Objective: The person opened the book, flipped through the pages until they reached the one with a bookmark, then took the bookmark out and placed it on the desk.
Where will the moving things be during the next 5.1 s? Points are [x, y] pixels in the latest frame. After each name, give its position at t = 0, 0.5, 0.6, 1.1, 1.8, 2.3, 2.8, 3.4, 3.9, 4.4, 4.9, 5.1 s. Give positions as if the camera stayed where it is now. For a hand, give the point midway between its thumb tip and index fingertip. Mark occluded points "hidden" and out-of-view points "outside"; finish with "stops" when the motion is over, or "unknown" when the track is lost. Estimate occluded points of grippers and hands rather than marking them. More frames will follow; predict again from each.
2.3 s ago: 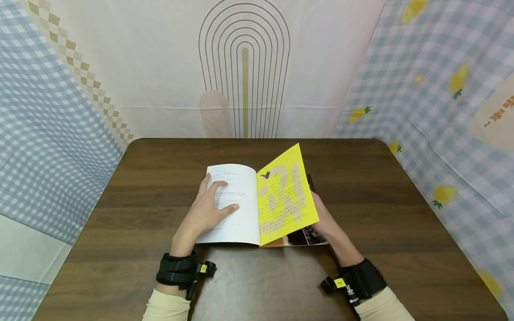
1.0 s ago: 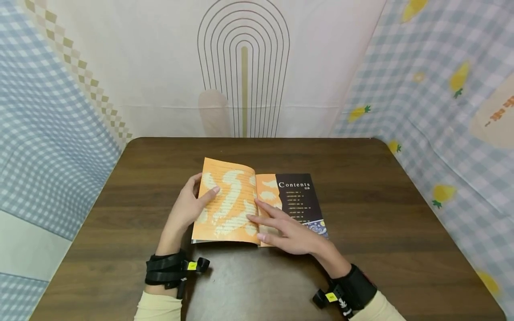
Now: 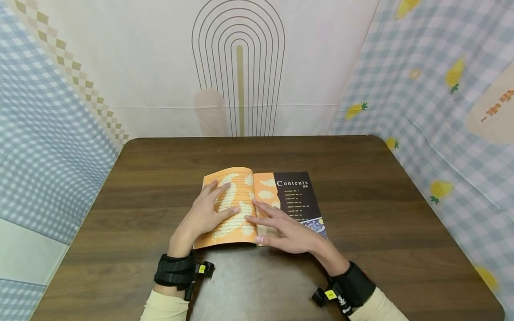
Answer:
right hand: [254, 226] [287, 189] [293, 186] [306, 183] [306, 190] unknown

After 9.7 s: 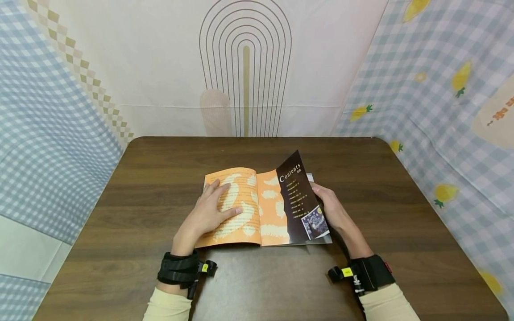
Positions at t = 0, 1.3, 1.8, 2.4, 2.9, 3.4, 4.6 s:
right hand: [309, 184] [304, 188] [299, 188] [291, 194] [291, 195] [289, 197] [284, 189]

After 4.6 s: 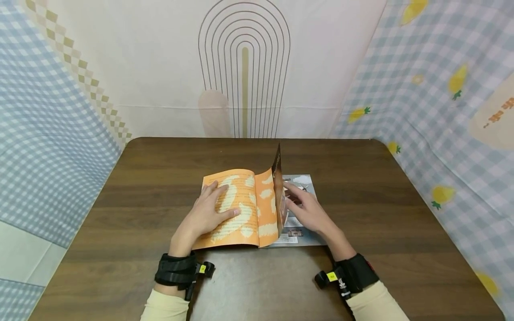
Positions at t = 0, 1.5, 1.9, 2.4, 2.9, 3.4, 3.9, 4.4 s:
left hand: [234, 197] [219, 179] [211, 172] [219, 183] stops
right hand: [282, 190] [259, 205] [256, 212] [255, 213] [261, 209] [308, 178] [309, 183] [307, 191]

